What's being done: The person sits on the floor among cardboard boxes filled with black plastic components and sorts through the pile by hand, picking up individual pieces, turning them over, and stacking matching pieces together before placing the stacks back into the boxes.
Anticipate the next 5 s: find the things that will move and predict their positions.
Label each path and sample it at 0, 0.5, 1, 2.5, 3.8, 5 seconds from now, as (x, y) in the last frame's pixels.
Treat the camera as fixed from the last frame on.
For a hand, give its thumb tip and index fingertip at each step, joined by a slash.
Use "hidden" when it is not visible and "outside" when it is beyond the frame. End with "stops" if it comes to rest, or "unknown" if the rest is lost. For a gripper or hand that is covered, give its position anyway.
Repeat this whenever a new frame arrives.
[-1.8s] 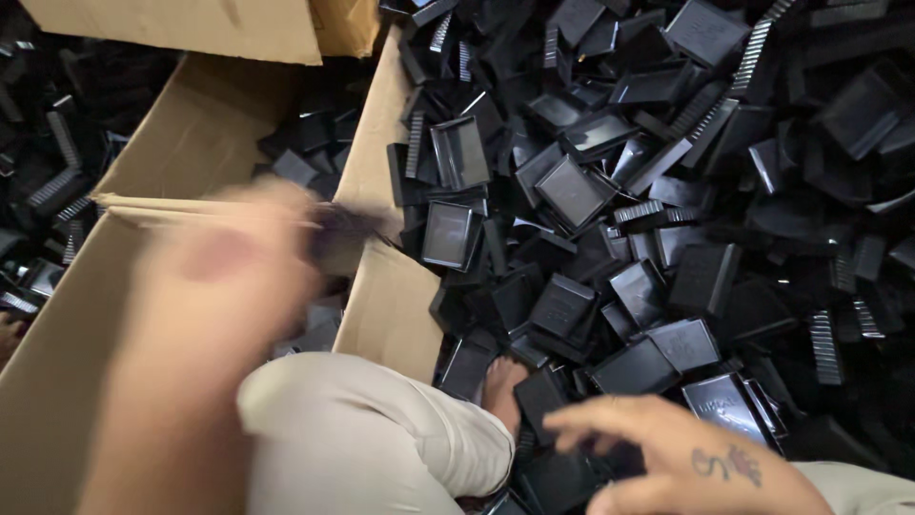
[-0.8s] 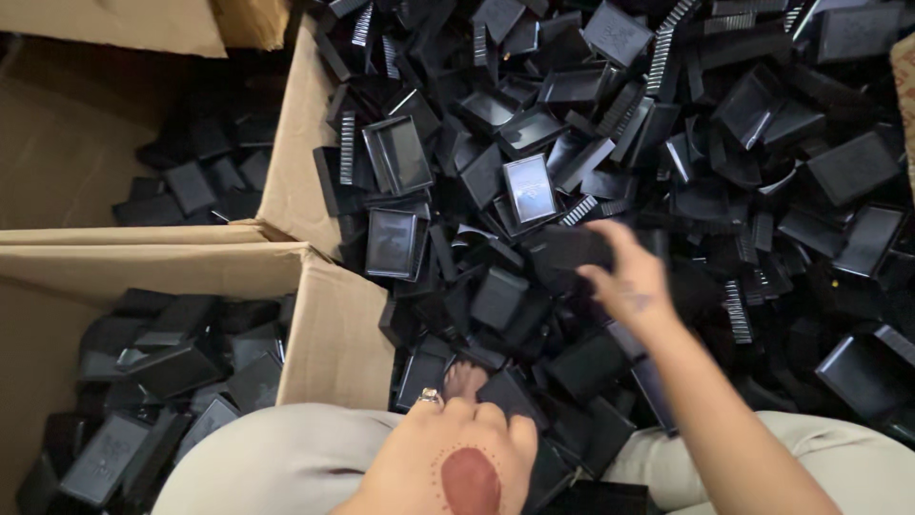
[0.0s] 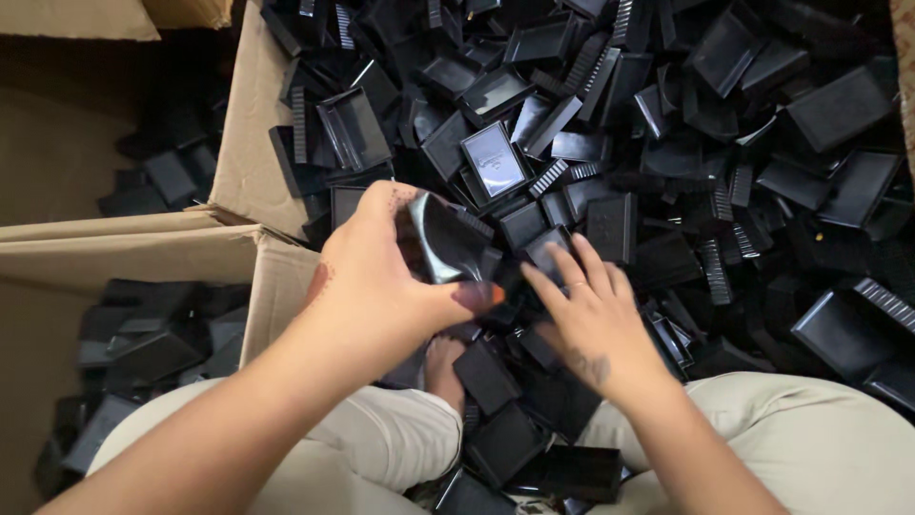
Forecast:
black plastic case half: (450, 243) (465, 292) (458, 267) (546, 338) hidden hidden
black plastic case half: (548, 255) (511, 293) (524, 287) hidden hidden hidden
black plastic case half: (601, 291) (601, 291) (579, 302) hidden hidden hidden
left hand: (491, 300)/(430, 215) (503, 354)/(466, 254) (491, 322)/(453, 215) (562, 407)/(542, 279) (385, 459)/(429, 395) (503, 242)/(424, 132)
right hand: (547, 326)/(539, 273) (547, 330)/(558, 306) (566, 333)/(577, 264) (517, 444)/(559, 264) (336, 246)/(335, 213) (572, 235)/(552, 183)

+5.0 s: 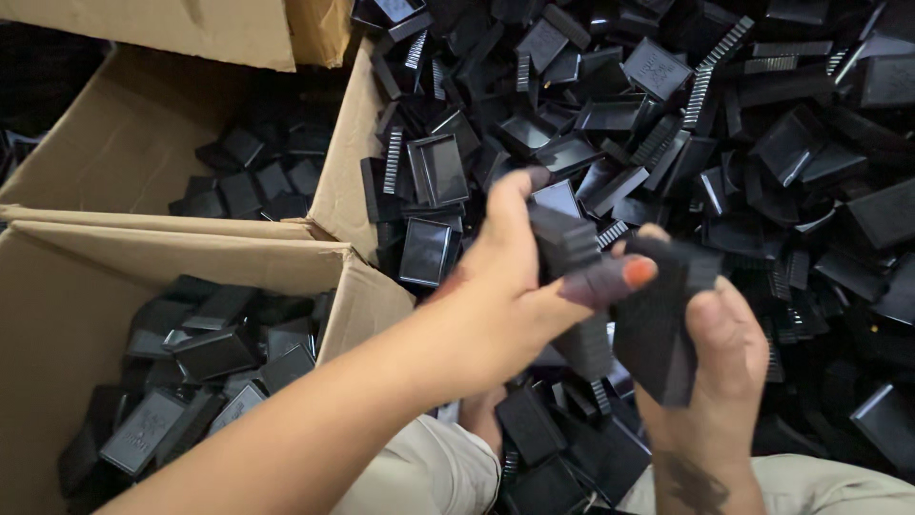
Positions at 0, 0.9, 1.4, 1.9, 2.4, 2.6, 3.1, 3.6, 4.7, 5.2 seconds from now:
stack of black plastic pieces: (572, 279) (539, 318) outside outside outside (624, 512) (577, 506) outside outside outside
black ribbed plastic case: hidden (610, 367) (679, 502) outside (662, 485) outside hidden hidden hidden hidden
left hand: (648, 298)/(544, 187) (579, 358)/(538, 287) (655, 514)/(617, 436) (630, 514)/(609, 442) (644, 512)/(609, 438) (645, 481)/(609, 441) (659, 460)/(626, 445) (581, 479)/(594, 478) (588, 488)/(626, 503) (585, 496)/(616, 504)
right hand: (696, 299)/(653, 247) (625, 380)/(631, 359) outside/(679, 473) outside/(667, 478) outside/(701, 472) outside (560, 501)/(550, 471) (612, 370)/(616, 356) (659, 415)/(695, 375) (617, 422)/(621, 403)

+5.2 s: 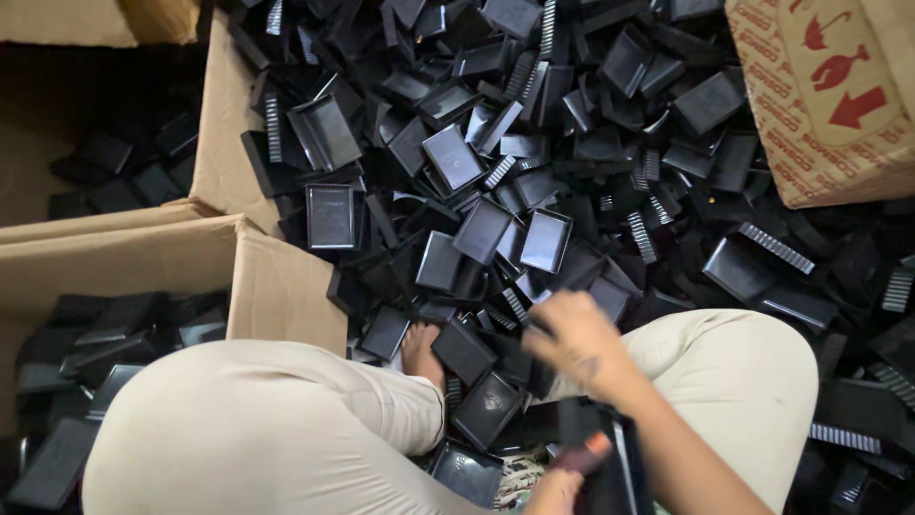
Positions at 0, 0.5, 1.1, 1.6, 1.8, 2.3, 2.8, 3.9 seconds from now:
stack of black plastic pieces: (603, 458) (534, 423) (533, 402) (549, 401) (578, 413) (580, 352) hidden hidden
black ribbed plastic case: hidden (560, 324) (595, 405) (606, 415) (643, 412) hidden hidden hidden
left hand: (520, 392)/(548, 393) (517, 403)/(524, 383) (598, 435)/(567, 366) (604, 421)/(579, 377) (629, 441)/(615, 387) (422, 382)/(434, 348) (376, 388)/(387, 359) (678, 487)/(695, 441)
right hand: (542, 330)/(542, 314) (569, 362)/(575, 304) (611, 408)/(575, 358) (613, 391)/(584, 366) (659, 349)/(631, 350) (577, 280)/(577, 279) (408, 234)/(398, 210) (491, 382)/(477, 336)

